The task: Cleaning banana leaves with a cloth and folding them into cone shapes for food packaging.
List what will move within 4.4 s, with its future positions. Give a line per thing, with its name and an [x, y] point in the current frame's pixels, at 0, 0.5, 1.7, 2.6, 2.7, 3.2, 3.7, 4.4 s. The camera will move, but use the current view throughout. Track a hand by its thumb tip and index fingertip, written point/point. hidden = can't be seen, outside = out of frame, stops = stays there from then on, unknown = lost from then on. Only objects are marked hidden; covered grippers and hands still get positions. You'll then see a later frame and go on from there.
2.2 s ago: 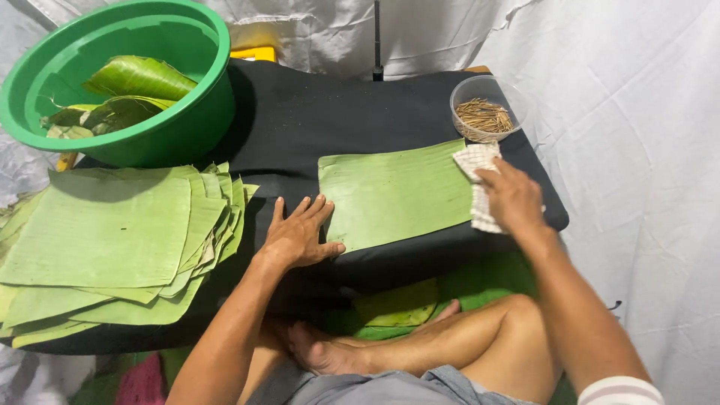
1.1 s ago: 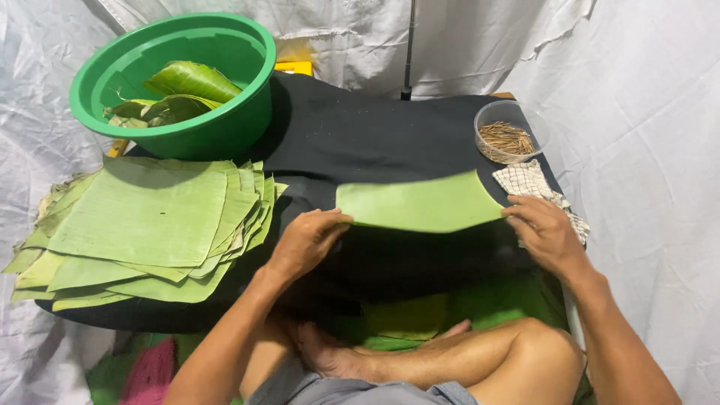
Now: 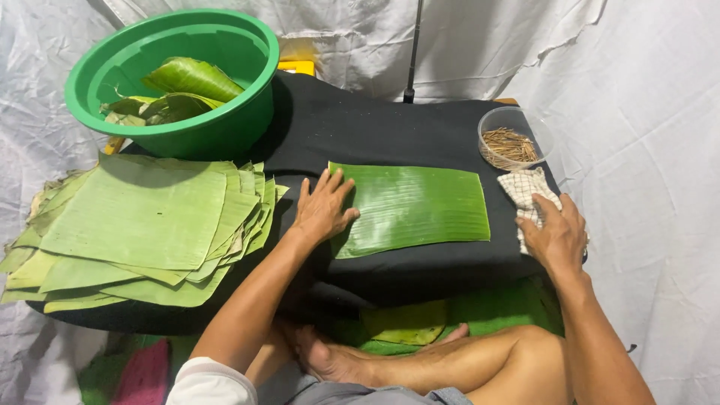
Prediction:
white checkered cloth: [534, 207] [487, 200] [462, 189] [454, 193] [459, 199] [351, 198] [443, 187] [378, 213]
left hand: [355, 212]/[350, 182] [359, 226]/[349, 192] [360, 226]/[347, 195] [360, 223]/[347, 193] [359, 223]/[346, 193] [354, 219]/[344, 195] stops
right hand: [519, 223]/[535, 198] [511, 199]/[506, 183] [483, 184]/[471, 168] [459, 192]/[458, 175] [474, 195]/[467, 179] [352, 198]/[351, 183] [443, 183]/[443, 171] [371, 211]/[373, 197]

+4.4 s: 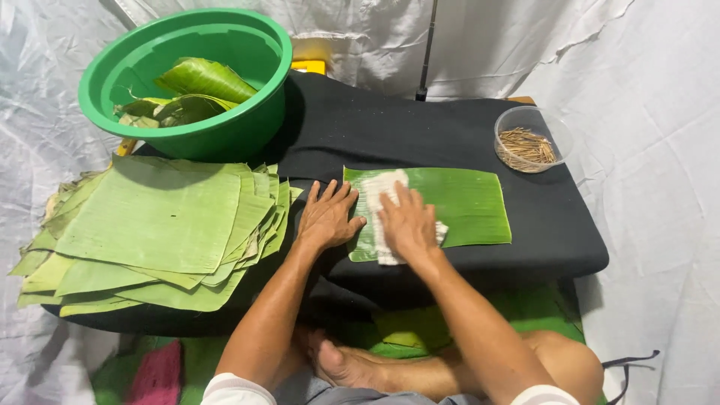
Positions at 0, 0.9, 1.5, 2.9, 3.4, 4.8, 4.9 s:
rectangular banana leaf piece: [433, 209] [425, 210] [438, 215] [403, 226] [422, 230] [419, 207] [418, 207]
white checkered cloth: [393, 216] [565, 226] [565, 226] [565, 226] [565, 226] [526, 204] [479, 202]
left hand: [361, 220]/[353, 193] [366, 218]/[356, 190] [369, 220]/[364, 196] [387, 238]/[383, 223] [374, 217]/[366, 202] [356, 202]/[358, 180] [363, 209]/[359, 187]
right hand: [382, 212]/[383, 198] [490, 215]/[503, 198] [513, 212]/[515, 204] [489, 245]/[467, 245] [485, 230]/[492, 223] [537, 209]/[544, 184] [488, 204]/[491, 179]

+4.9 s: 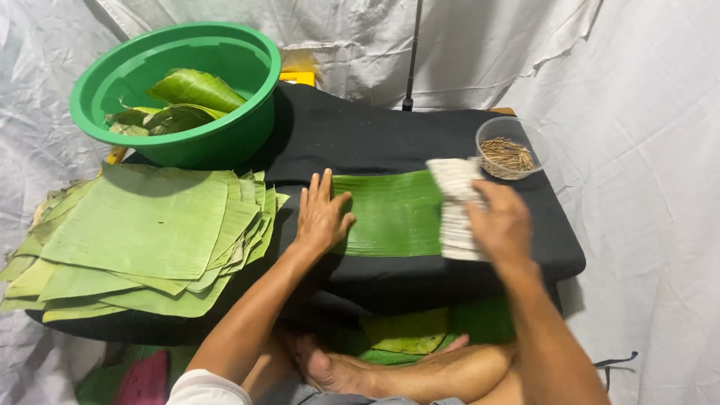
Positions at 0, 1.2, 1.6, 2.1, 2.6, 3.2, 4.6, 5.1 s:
white checkered cloth: [461, 208] [438, 200] [449, 212] [442, 207] [486, 224] [539, 218] [517, 221] [497, 210]
left hand: [351, 217]/[347, 196] [360, 224]/[350, 202] [358, 224]/[348, 201] [359, 224]/[348, 202] [360, 223]/[349, 201] [344, 214]/[347, 176] [343, 246]/[343, 239] [344, 231]/[339, 206]
right hand: [471, 210]/[473, 186] [432, 183]/[432, 182] [427, 206]/[425, 193] [432, 197]/[421, 187] [469, 218]/[466, 203] [454, 195]/[432, 166] [520, 222]/[543, 194] [508, 209]/[523, 191]

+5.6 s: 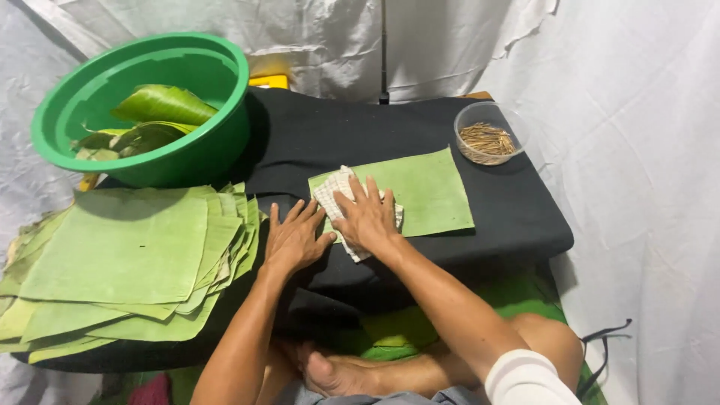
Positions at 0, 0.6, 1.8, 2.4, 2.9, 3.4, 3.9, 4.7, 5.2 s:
rectangular banana leaf piece: [399, 196] [384, 200] [389, 199] [394, 198] [393, 196] [388, 205] [394, 206] [390, 209] [387, 207]
white checkered cloth: [352, 211] [456, 192] [502, 206] [530, 220] stops
left hand: [332, 235]/[321, 210] [330, 235]/[318, 209] [329, 236]/[319, 210] [334, 234]/[325, 209] [374, 210]/[374, 196] [375, 188]/[375, 176] [380, 174]/[382, 144] [370, 179]/[379, 174] [364, 180]/[370, 170]
right hand: [336, 222]/[338, 194] [454, 194]/[448, 180] [504, 208]/[496, 194] [447, 187]/[464, 168] [442, 197]/[443, 178] [457, 218]/[428, 193] [456, 213]/[425, 208] [448, 221]/[439, 222] [418, 208]/[421, 218]

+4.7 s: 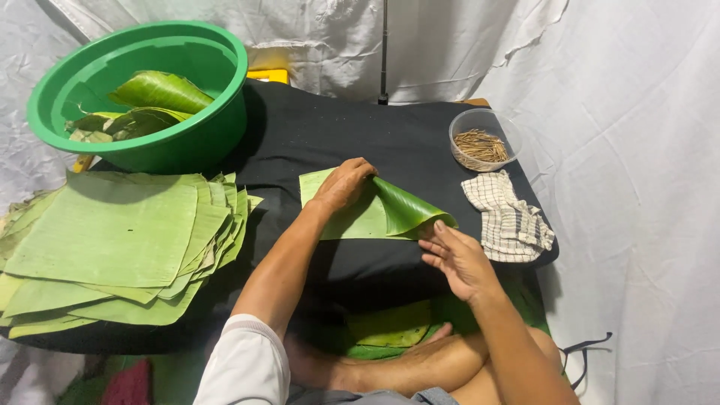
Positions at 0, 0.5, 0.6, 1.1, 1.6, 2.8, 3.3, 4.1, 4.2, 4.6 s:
rectangular banana leaf piece: [382, 209] [379, 208] [376, 205] [400, 220] [411, 239] [426, 167] [396, 200] [384, 214] [378, 216] [377, 218]
left hand: [365, 179]/[374, 174] [359, 180]/[365, 170] [354, 186]/[359, 172] [357, 207]/[383, 189] [346, 204]/[385, 184] [391, 220]/[394, 199] [374, 202]/[354, 148] [383, 204]/[369, 157] [379, 205]/[368, 161] [379, 208]/[363, 154]
right hand: [437, 224]/[429, 225] [409, 209]/[411, 220] [411, 217]/[417, 238] [450, 220]/[451, 211] [463, 231]/[460, 228] [408, 203]/[414, 178] [409, 230]/[401, 218] [391, 224]/[395, 193] [381, 231]/[390, 197] [375, 256]/[389, 202]

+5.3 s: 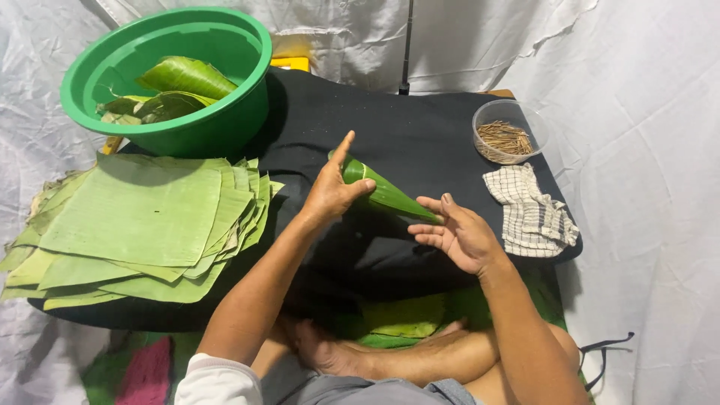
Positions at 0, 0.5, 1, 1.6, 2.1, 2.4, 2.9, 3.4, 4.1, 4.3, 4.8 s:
rectangular banana leaf piece: [379, 190] [413, 175] [451, 159] [445, 163] [440, 165] [438, 163] [430, 171] [400, 193] [390, 201] [396, 204] [398, 207]
small wooden toothpick: hidden hidden hidden hidden hidden [505, 126] [446, 191] [415, 211] [402, 220] stops
left hand: [370, 187]/[351, 131] [412, 175]/[399, 130] [453, 161]/[447, 133] [447, 165]/[441, 140] [440, 164]/[431, 139] [440, 162]/[428, 136] [431, 178]/[415, 144] [404, 206]/[386, 176] [397, 217]/[380, 192] [391, 209]/[368, 189] [396, 212]/[381, 195]
right hand: [446, 196]/[423, 200] [472, 187]/[472, 176] [507, 140]/[499, 139] [489, 139]/[487, 139] [495, 133]/[493, 128] [503, 126]/[503, 122] [449, 198]/[448, 193] [417, 223]/[419, 217] [407, 221]/[410, 217] [405, 223]/[407, 217] [408, 226]/[414, 221]

